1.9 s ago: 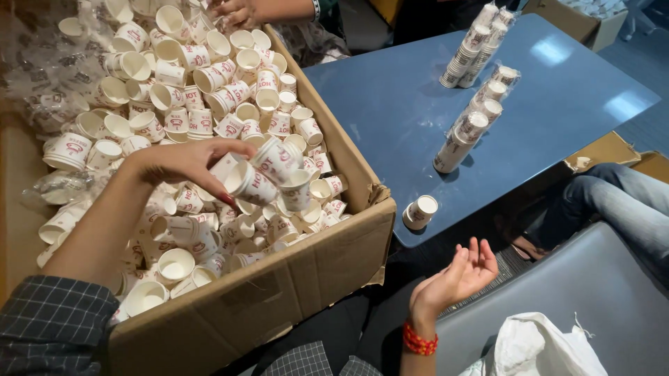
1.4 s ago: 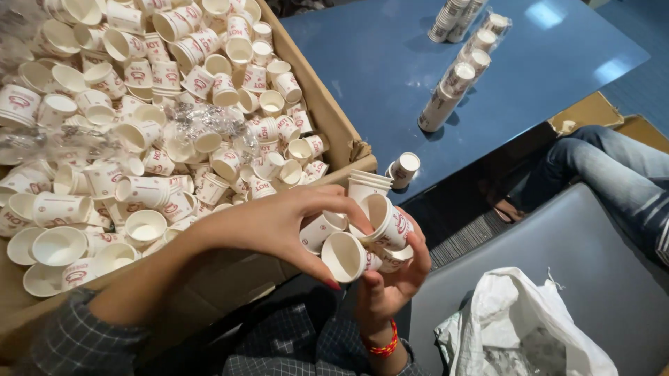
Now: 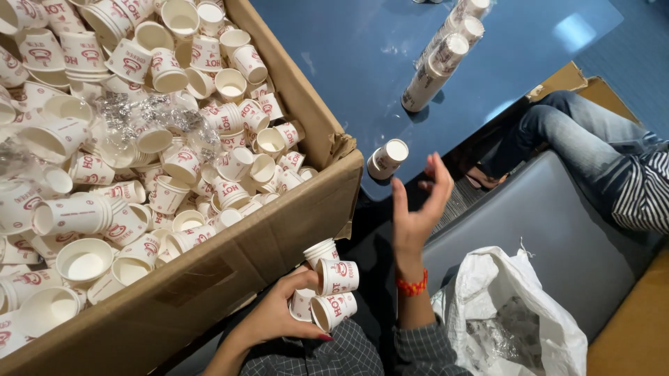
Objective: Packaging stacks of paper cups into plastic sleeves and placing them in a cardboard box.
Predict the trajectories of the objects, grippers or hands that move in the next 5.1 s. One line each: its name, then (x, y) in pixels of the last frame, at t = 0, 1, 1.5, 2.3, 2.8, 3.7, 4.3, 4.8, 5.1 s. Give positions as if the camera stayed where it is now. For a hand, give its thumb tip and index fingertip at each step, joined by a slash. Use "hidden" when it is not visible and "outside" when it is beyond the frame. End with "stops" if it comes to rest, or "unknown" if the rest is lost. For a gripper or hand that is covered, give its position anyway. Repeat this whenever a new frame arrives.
handful of white printed paper cups: (326, 286) (347, 288) (344, 294) (325, 278) (329, 275) (347, 284) (336, 277) (331, 279) (332, 272)
left hand: (326, 336)/(329, 293) (334, 330)/(344, 288) (331, 338)/(347, 292) (314, 317)/(323, 265) (316, 313)/(327, 264) (330, 302)/(339, 272) (327, 280)/(335, 267) (325, 286)/(332, 273) (314, 267)/(329, 255)
right hand: (386, 183)/(423, 158) (412, 232)/(402, 220) (378, 247)/(403, 238) (414, 161)/(457, 147) (371, 238)/(387, 199) (342, 277)/(376, 265) (377, 220)/(415, 202) (382, 153)/(416, 127) (337, 264)/(345, 245)

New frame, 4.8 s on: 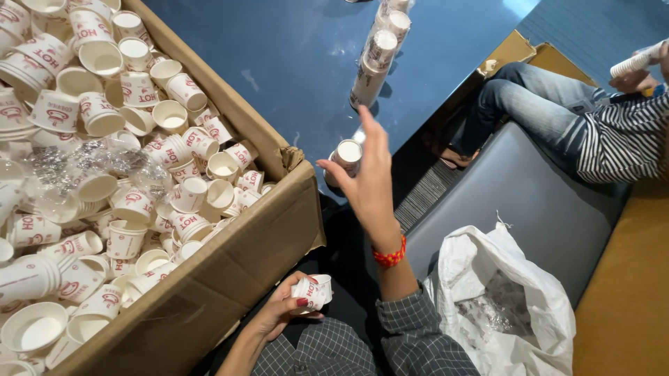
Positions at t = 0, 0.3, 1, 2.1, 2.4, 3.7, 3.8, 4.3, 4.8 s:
handful of white printed paper cups: (311, 291) (309, 285) (306, 294) (292, 285) (303, 286) hidden hidden hidden hidden
left hand: (305, 300)/(314, 284) (291, 283)/(309, 267) (310, 288)/(310, 289) (291, 264)/(308, 263) (304, 277)/(313, 268) (345, 240)/(326, 197) (272, 246)/(258, 210) (114, 264)/(91, 235) (123, 260)/(100, 238)
right hand: (330, 160)/(357, 129) (310, 277)/(314, 256) (354, 198)/(374, 182) (331, 241)/(353, 227) (338, 154)/(376, 133) (332, 165)/(358, 149) (324, 169)/(367, 148) (193, 209)/(192, 200) (220, 230)/(198, 204)

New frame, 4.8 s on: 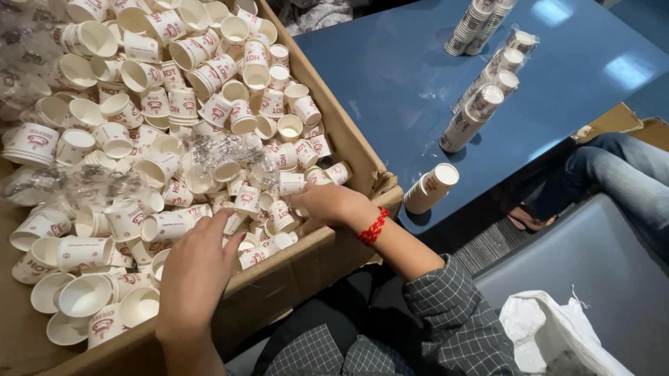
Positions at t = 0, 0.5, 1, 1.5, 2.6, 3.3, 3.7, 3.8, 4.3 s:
few nested white paper cups: hidden hidden hidden hidden hidden hidden (301, 168) (324, 151) (462, 168)
right hand: (305, 230)/(291, 204) (308, 224)/(289, 216) (302, 210)/(297, 204) (317, 208)/(311, 198) (300, 225)/(295, 220) (309, 220)/(300, 208) (290, 186)/(306, 174) (317, 161)/(336, 150) (446, 166)/(461, 151)

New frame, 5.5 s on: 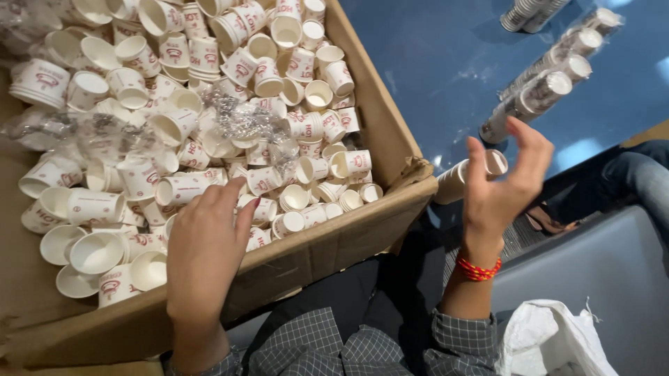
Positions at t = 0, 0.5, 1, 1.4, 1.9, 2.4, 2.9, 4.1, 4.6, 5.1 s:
handful of white printed paper cups: hidden hidden hidden hidden (310, 185) (321, 158) (429, 299) (482, 321) (440, 323) (452, 339)
left hand: (250, 204)/(237, 182) (262, 212)/(249, 187) (274, 223)/(280, 192) (278, 222)/(278, 195) (282, 220)/(273, 197) (294, 233)/(266, 180) (405, 302)/(400, 244) (512, 178)/(497, 143) (466, 298)/(459, 280) (543, 144)/(523, 108)
right hand: (471, 142)/(497, 128) (311, 157)/(305, 131) (240, 60)/(255, 41) (314, 138)/(276, 117) (311, 215)/(309, 191) (297, 205)/(308, 167) (475, 343)/(441, 302) (511, 357)/(481, 321) (458, 355)/(432, 324) (486, 357)/(453, 329)

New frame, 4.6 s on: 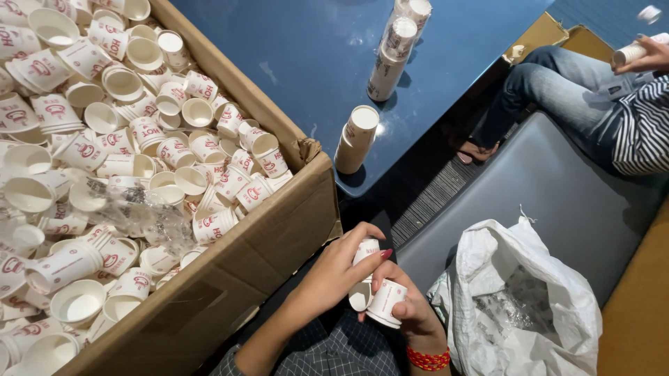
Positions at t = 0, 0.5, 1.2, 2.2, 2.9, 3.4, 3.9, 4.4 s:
clear plastic sleeve: (134, 209) (134, 209) (134, 209) (134, 209) (227, 256) (355, 305) (372, 284) (385, 289)
handful of white printed paper cups: (375, 284) (388, 294) (373, 275) hidden hidden hidden hidden hidden
left hand: (385, 253)/(379, 239) (379, 96)/(348, 70) (253, 225)/(231, 197) (128, 257)/(106, 210) (207, 272)/(193, 269) (334, 328)/(328, 257) (320, 286)/(303, 270) (332, 278)/(328, 269)
right hand: (399, 306)/(376, 287) (417, 298)/(390, 285) (394, 273)/(370, 265) (221, 212)/(226, 212) (253, 226)/(246, 186) (349, 244)/(342, 245) (320, 262)/(321, 259) (359, 233)/(358, 229)

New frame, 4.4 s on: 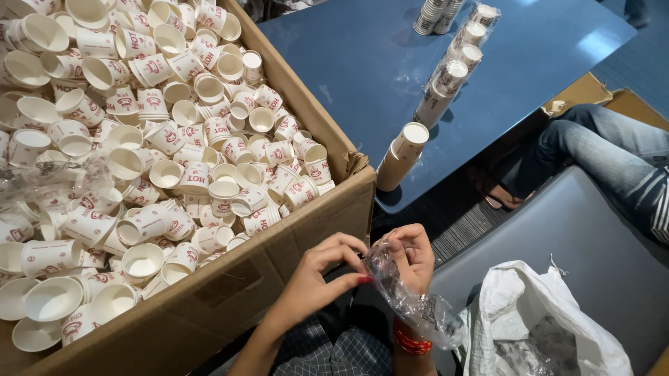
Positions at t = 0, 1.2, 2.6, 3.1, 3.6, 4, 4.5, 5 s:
stack of upside-down paper cups: (400, 157) (400, 157) (415, 162) (427, 182) (396, 282) (372, 295) (377, 315) (435, 284)
clear plastic sleeve: (413, 298) (378, 114) (427, 143) (439, 180) (396, 289) (372, 293) (378, 309) (435, 284)
left hand: (364, 278)/(362, 269) (392, 137)/(390, 149) (388, 179)/(386, 174) (390, 195)/(390, 190) (394, 213)/(388, 211) (390, 223)/(384, 214) (378, 220)/(373, 216) (388, 225)/(387, 222)
right hand: (394, 241)/(392, 237) (436, 125)/(429, 138) (421, 168)/(413, 162) (424, 193)/(421, 187) (427, 211)/(420, 224) (432, 249)/(404, 238) (409, 247)/(396, 257) (404, 226)/(394, 225)

